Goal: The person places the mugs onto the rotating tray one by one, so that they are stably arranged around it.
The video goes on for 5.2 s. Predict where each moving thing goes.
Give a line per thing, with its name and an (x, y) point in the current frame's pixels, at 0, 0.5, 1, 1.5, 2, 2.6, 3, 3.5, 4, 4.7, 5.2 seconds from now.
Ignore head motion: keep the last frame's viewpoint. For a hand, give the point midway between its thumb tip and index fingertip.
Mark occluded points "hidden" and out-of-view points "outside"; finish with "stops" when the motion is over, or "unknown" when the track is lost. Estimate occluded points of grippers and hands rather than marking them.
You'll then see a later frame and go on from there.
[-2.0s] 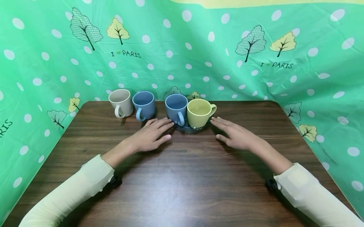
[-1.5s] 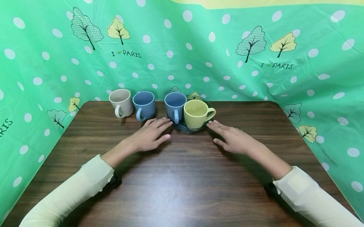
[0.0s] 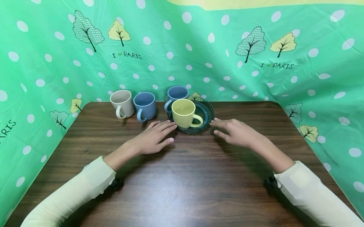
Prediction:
blue mug: (177, 96) (179, 95) (179, 94) (180, 93) (180, 93) (180, 93) (180, 93) (180, 93) (180, 93) (182, 92) (184, 92)
left hand: (180, 133) (179, 132) (172, 127) (160, 122) (146, 119) (143, 113) (146, 114) stops
right hand: (218, 129) (220, 126) (219, 127) (218, 129) (221, 120) (220, 112) (218, 110) (218, 109) (217, 111) (217, 114) (218, 117)

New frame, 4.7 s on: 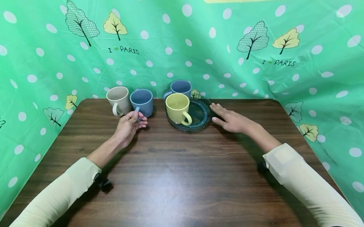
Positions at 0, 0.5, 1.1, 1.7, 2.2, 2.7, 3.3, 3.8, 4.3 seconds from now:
blue mug: (142, 103) (141, 101) (145, 103) (147, 104) (146, 104) (147, 104) (148, 105) (149, 106) (151, 108)
yellow mug: (177, 108) (177, 107) (176, 105) (175, 104) (175, 103) (175, 102) stops
blue mug: (181, 90) (183, 89) (185, 90) (187, 91) (189, 91) (190, 92) (193, 92) stops
left hand: (144, 114) (144, 112) (146, 116) (148, 118) (148, 118) (148, 117) (150, 119) (151, 120) (152, 123)
right hand: (217, 112) (218, 115) (219, 117) (219, 120) (218, 123) (217, 126) (216, 128) (215, 130) (219, 121)

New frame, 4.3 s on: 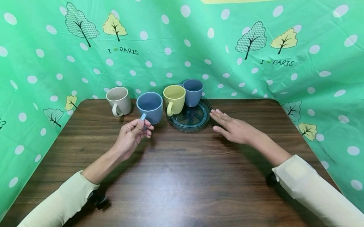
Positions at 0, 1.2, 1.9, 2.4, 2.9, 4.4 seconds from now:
blue mug: (150, 108) (154, 110) (153, 109) (154, 108) (156, 109) (168, 106)
yellow mug: (175, 99) hidden (176, 97) hidden hidden (180, 90)
blue mug: (193, 93) hidden (196, 93) hidden hidden (201, 96)
left hand: (151, 123) (155, 125) (155, 125) (155, 125) (157, 124) (170, 120)

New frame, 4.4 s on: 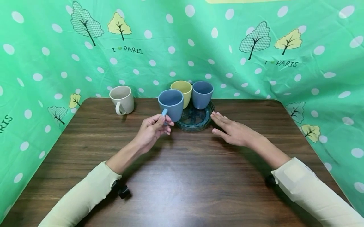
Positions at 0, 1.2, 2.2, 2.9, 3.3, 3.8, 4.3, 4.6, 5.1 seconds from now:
blue mug: (171, 105) (181, 104) (177, 106) stops
left hand: (173, 119) (188, 118) (194, 119) (193, 120) (187, 120) (168, 118) (146, 114) (138, 112) (125, 109)

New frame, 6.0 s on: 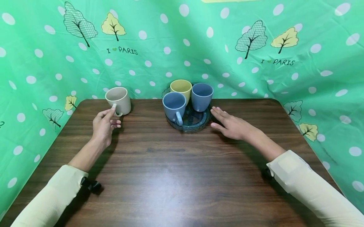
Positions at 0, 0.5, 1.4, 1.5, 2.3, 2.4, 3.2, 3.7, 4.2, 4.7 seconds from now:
light grey mug: (118, 101) (118, 101) (118, 101) (118, 101) (118, 101) (117, 101) (121, 102) (128, 106) (134, 110) (142, 116)
left hand: (117, 109) (120, 108) (123, 107) (122, 107) (121, 108) (121, 109) (125, 111) (132, 117) (135, 123) (142, 131)

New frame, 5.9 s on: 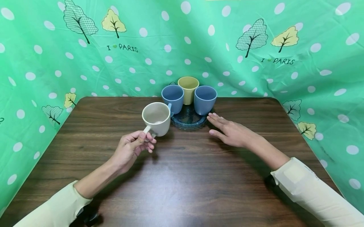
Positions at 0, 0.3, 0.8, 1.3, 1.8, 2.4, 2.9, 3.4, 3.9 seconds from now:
light grey mug: (156, 119) (160, 119) (168, 117) (172, 114) (175, 113) (180, 110) (185, 107) (190, 106) hidden
left hand: (154, 137) (157, 137) (164, 135) (168, 132) (172, 129) (177, 124) (182, 121) (187, 120) unknown

